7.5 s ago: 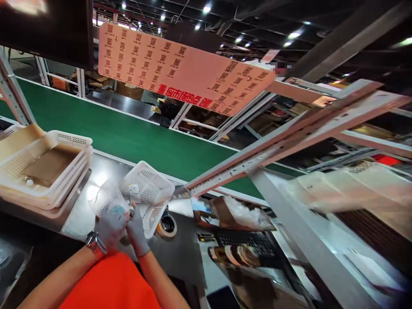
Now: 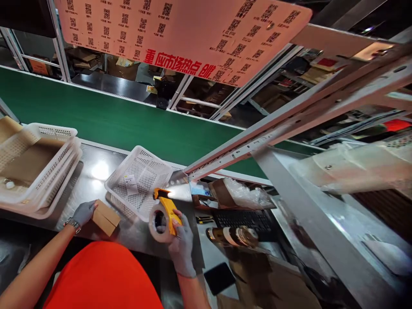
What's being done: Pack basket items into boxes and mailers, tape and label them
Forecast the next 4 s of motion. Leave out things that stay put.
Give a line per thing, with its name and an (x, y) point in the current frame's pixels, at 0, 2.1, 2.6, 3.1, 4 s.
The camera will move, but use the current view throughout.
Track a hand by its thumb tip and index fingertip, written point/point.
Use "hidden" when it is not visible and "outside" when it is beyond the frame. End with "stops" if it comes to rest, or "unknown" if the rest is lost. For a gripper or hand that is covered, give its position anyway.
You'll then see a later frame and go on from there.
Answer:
yellow tape dispenser: hidden (113, 225) (128, 239) (138, 239) (97, 224)
small cardboard box: (106, 218) hidden (104, 219) (110, 221) (86, 219)

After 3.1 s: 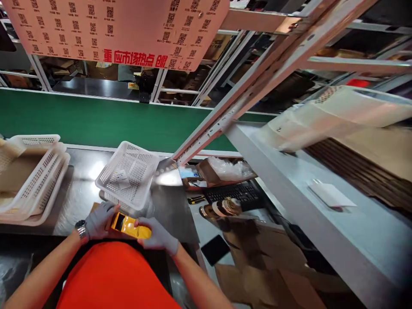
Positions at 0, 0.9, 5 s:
yellow tape dispenser: (131, 227) (95, 220) (165, 204)
small cardboard box: (103, 215) (81, 220) (107, 203)
white shipping label: (120, 174) (120, 174) (97, 211)
left hand: (115, 232)/(122, 204) (77, 233)/(79, 203) (105, 218)/(107, 217)
right hand: (139, 244)/(134, 230) (95, 232)/(95, 220) (107, 222)/(104, 229)

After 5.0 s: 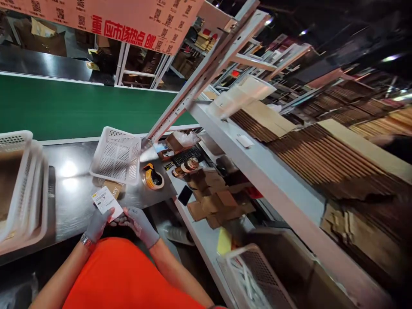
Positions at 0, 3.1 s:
white shipping label: (107, 203) (121, 203)
left hand: (115, 207)/(114, 206) (120, 221)/(125, 222)
right hand: (123, 208)/(120, 216) (125, 197)/(129, 200)

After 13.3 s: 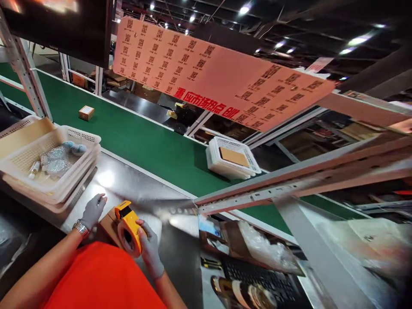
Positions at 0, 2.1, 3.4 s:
yellow tape dispenser: (128, 227) (127, 227) (164, 238)
wider brown cardboard box: (111, 227) (114, 225) (122, 228)
left hand: (107, 198)/(107, 200) (113, 209)/(113, 218) unknown
right hand: (138, 228)/(134, 223) (128, 240)/(128, 225) (138, 227)/(130, 218)

